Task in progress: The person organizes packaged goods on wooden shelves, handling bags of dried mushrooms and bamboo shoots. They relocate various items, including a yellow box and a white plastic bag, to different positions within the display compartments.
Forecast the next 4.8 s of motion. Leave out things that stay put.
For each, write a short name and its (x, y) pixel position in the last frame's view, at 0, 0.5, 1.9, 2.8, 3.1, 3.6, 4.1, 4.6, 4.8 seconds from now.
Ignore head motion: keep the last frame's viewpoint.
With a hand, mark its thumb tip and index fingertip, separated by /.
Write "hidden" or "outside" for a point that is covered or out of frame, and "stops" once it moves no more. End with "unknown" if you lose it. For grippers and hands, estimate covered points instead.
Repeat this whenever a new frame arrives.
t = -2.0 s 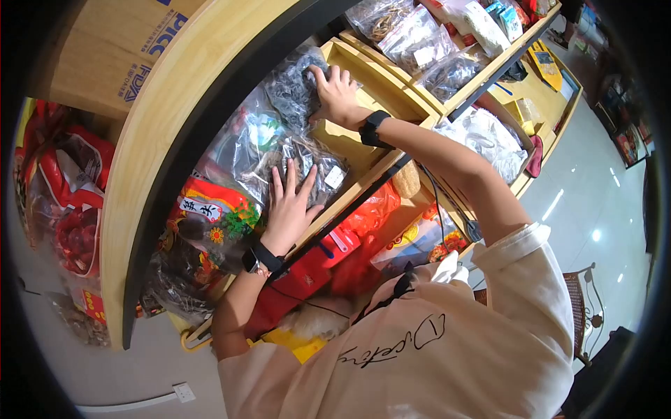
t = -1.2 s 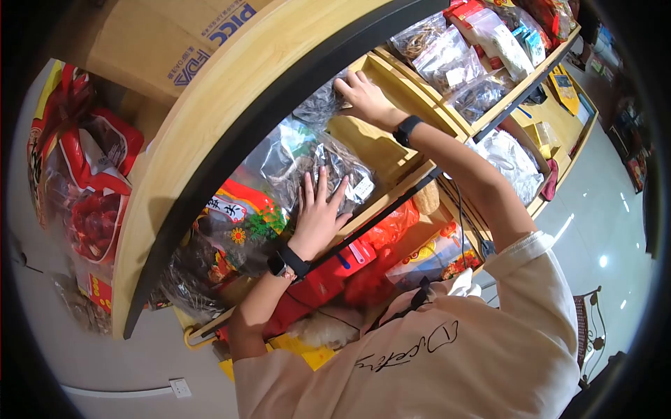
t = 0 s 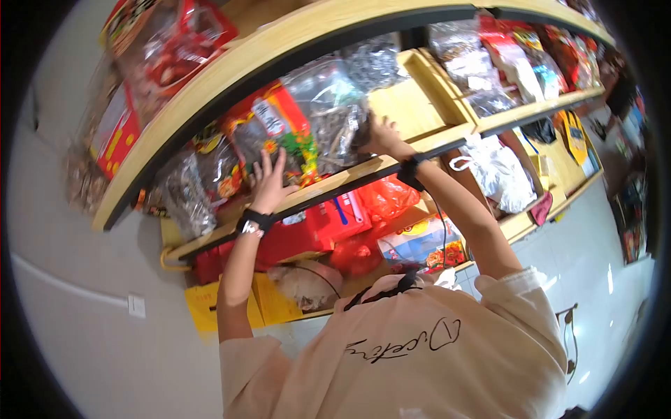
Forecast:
clear zip bag of dark dried strips: hidden hidden (470, 370) (470, 370) (467, 371) (454, 366) (447, 270) (399, 91) (382, 73)
left hand: (297, 188)/(281, 149) (396, 267)/(401, 235) (464, 217)/(468, 202) (467, 365)/(479, 351) (460, 369)/(467, 355) (437, 356)/(447, 344) (415, 296)/(416, 271) (388, 123)/(384, 116) (382, 98)/(366, 91)
right hand: (357, 155)/(373, 109) (391, 221)/(361, 216) (453, 375)/(450, 374) (456, 373)/(447, 372) (455, 376)/(452, 372) (442, 377)/(444, 370) (451, 300)/(460, 285) (428, 113)/(434, 93) (397, 103)/(410, 68)

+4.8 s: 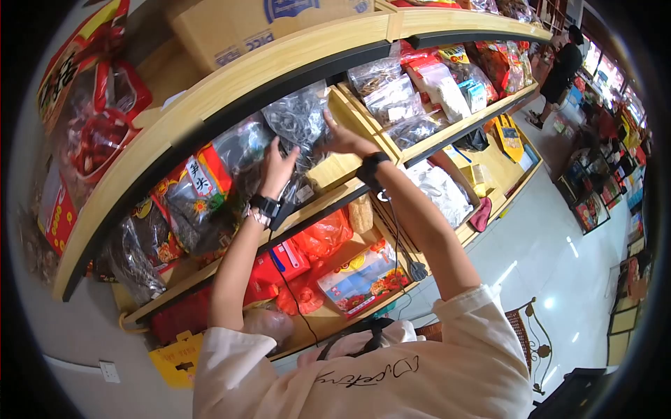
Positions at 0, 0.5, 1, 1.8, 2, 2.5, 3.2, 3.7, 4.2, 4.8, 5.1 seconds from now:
clear zip bag of dark dried strips: (298, 120) (296, 117) (320, 134) stops
clear bag of brown slices with white label: (461, 360) (461, 360) (461, 360) (461, 360) (461, 360) (460, 364) (470, 367) (409, 359) (290, 325) (303, 289) (362, 266)
left hand: (298, 149)/(283, 141) (302, 169)/(292, 142) (328, 280)/(325, 257) (362, 368)/(361, 358) (384, 373)/(383, 364) (434, 364)/(431, 360) (400, 368)/(399, 365) (389, 386)/(393, 363) (279, 369)/(274, 350) (217, 342)/(205, 316) (239, 357)/(241, 350)
right hand: (314, 151)/(326, 110) (309, 152)/(325, 105) (391, 228)/(395, 217) (403, 361)/(404, 361) (421, 358)/(418, 356) (451, 372)/(440, 376) (456, 378)/(462, 374) (437, 382)/(439, 374) (312, 345)/(306, 334) (303, 309)/(299, 305) (362, 279)/(365, 273)

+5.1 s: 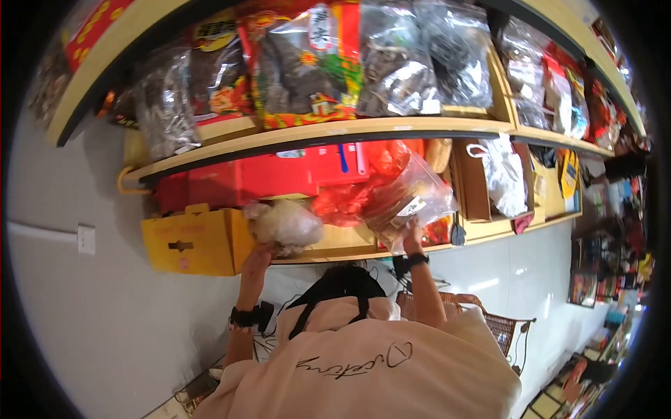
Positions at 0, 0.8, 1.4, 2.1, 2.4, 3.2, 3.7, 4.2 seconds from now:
clear bag of long gray dried stalks: (166, 103) (166, 103) (174, 104) (180, 105) (166, 109) stops
dark dried goods bag with red and yellow print: (219, 71) (219, 71) (219, 71) (219, 71) (211, 77) (213, 83) (208, 81) (213, 75)
left hand: (270, 257)/(274, 247) (132, 179)/(135, 171) (126, 114)/(143, 109) (140, 143)/(150, 135) (131, 139)/(118, 125) (195, 107)/(206, 110) (201, 94)/(210, 96) (225, 115)/(237, 114)
right hand: (413, 218)/(415, 212) (376, 224)/(386, 221) (156, 146)/(171, 114) (157, 103)/(183, 88) (205, 78)/(233, 68) (236, 54)/(236, 56) (222, 33)/(226, 19) (318, 91)/(362, 71)

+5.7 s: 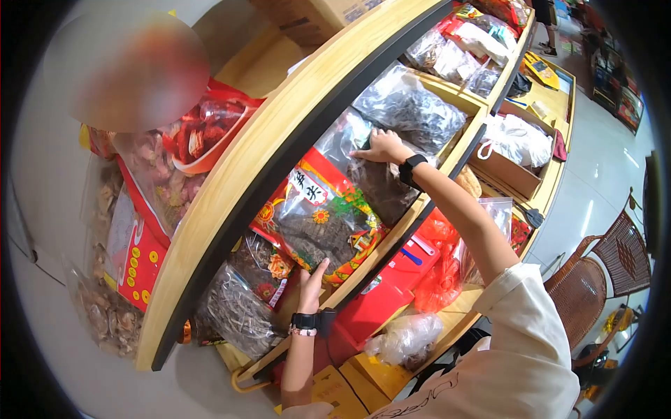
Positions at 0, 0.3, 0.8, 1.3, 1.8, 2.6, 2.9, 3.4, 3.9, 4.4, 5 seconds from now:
clear zip bag of dark dried strips: (423, 115) (423, 115) (414, 119) (394, 104) (405, 116) (412, 115) stops
clear bag of brown slices with white label: (489, 236) (489, 236) (489, 236) (489, 236) (489, 236) (483, 238) (481, 248) (371, 360) (294, 378) (252, 325) (268, 283)
left hand: (326, 261)/(318, 252) (325, 262)/(325, 254) (335, 294)/(307, 275) (334, 317)/(309, 295) (344, 344)/(329, 317) (396, 362)/(394, 350) (410, 353)/(410, 340) (373, 389)/(366, 376) (326, 406)/(317, 391) (270, 355)/(263, 338) (277, 325)/(269, 312)
right hand: (350, 156)/(379, 129) (356, 153)/(372, 141) (411, 109)/(425, 92) (404, 90)/(408, 82) (423, 88)/(435, 78) (488, 250)/(495, 243) (494, 262)/(492, 267) (418, 355)/(420, 339) (326, 383)/(326, 381) (290, 334)/(287, 309) (282, 272)/(279, 265)

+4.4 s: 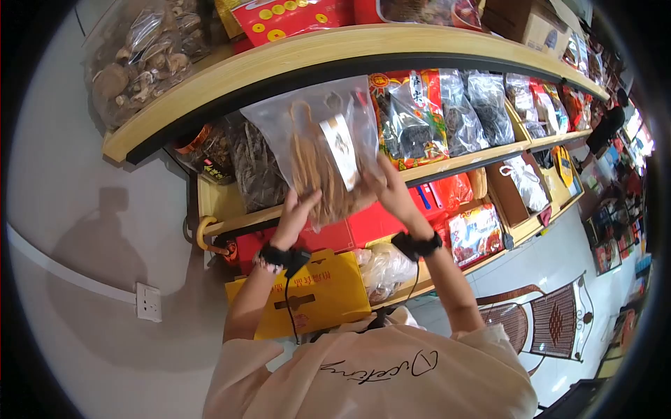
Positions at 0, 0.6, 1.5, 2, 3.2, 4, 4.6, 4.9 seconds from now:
clear bag of brown slices with white label: (323, 152) (336, 134) stops
left hand: (317, 193)/(310, 177) (328, 173)/(322, 158) (352, 243)/(349, 204) (325, 318)/(319, 294) (487, 337)/(489, 321) (498, 262)/(495, 250) (491, 256)/(487, 246) (493, 252)/(489, 241)
right hand: (367, 176)/(375, 153) (355, 133)/(352, 127) (377, 209)/(377, 196) (403, 302)/(409, 293) (475, 354)/(472, 354) (510, 294)/(509, 296) (506, 287)/(504, 288) (505, 283)/(503, 285)

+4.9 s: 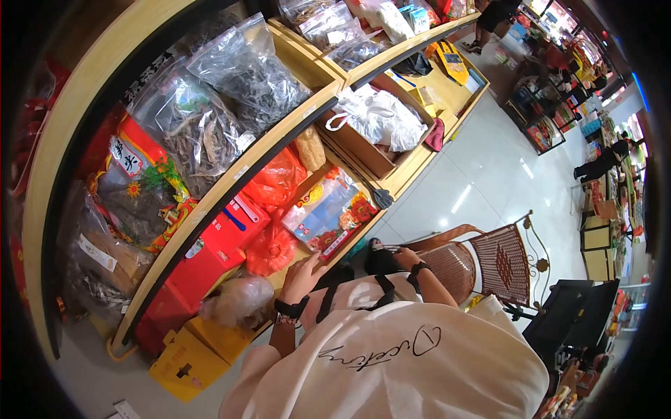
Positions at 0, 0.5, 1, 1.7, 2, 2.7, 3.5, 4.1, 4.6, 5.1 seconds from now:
left hand: (325, 267)/(318, 252) (326, 267)/(317, 254) (360, 145)/(357, 135) (315, 87)/(313, 86) (311, 71)/(303, 67) (324, 127)/(310, 103) (333, 270)/(331, 270) (335, 305)/(333, 305) (327, 304)/(326, 302) (319, 306)/(319, 305)
right hand: (393, 254)/(394, 254) (384, 238)/(384, 239) (412, 196)/(411, 199) (428, 206)/(425, 209) (427, 204)/(425, 206) (424, 161)/(431, 150) (404, 165)/(404, 157) (388, 224)/(391, 224) (379, 240)/(379, 239) (401, 233)/(403, 234)

